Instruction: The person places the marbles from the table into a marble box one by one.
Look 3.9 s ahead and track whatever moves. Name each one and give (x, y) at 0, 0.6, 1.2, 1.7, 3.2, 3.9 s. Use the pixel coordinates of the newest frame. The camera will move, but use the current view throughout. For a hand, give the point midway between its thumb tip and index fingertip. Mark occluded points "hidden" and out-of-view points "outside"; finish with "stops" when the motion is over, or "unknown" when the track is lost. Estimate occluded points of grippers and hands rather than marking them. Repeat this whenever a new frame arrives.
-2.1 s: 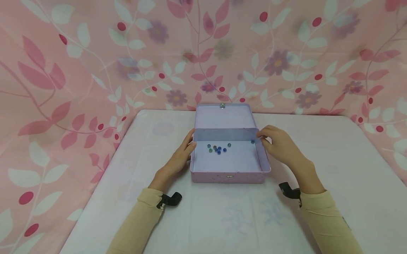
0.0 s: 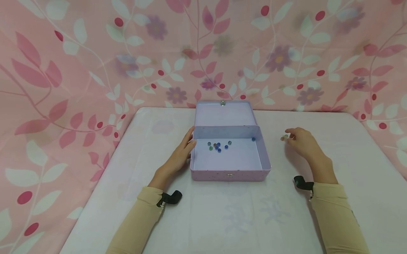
amber glass marble: (282, 138) (283, 141) (283, 141) (282, 136) (262, 137) (249, 145)
right hand: (287, 135) (284, 143) (283, 142) (281, 138) (261, 138) (249, 146)

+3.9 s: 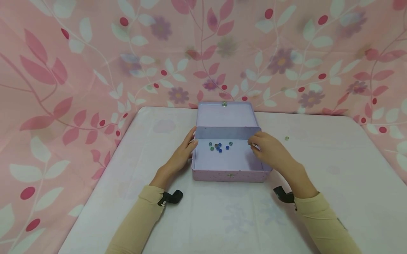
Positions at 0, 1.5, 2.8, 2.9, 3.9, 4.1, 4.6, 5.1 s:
amber glass marble: (252, 145) (241, 149) stops
right hand: (251, 147) (247, 149) (280, 133) (282, 133) (288, 140) (286, 141) (288, 143) (286, 137)

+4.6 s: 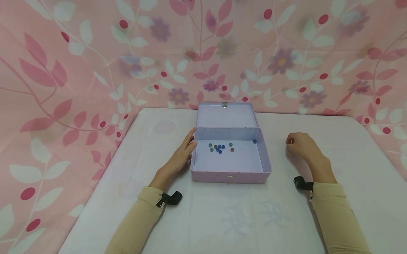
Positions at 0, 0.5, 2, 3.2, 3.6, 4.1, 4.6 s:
green glass marble: (288, 142) (288, 136) (269, 136) (256, 141) (249, 146) (246, 152) (240, 158)
right hand: (289, 144) (287, 138) (268, 136) (253, 144) (246, 150) (243, 156) (243, 156)

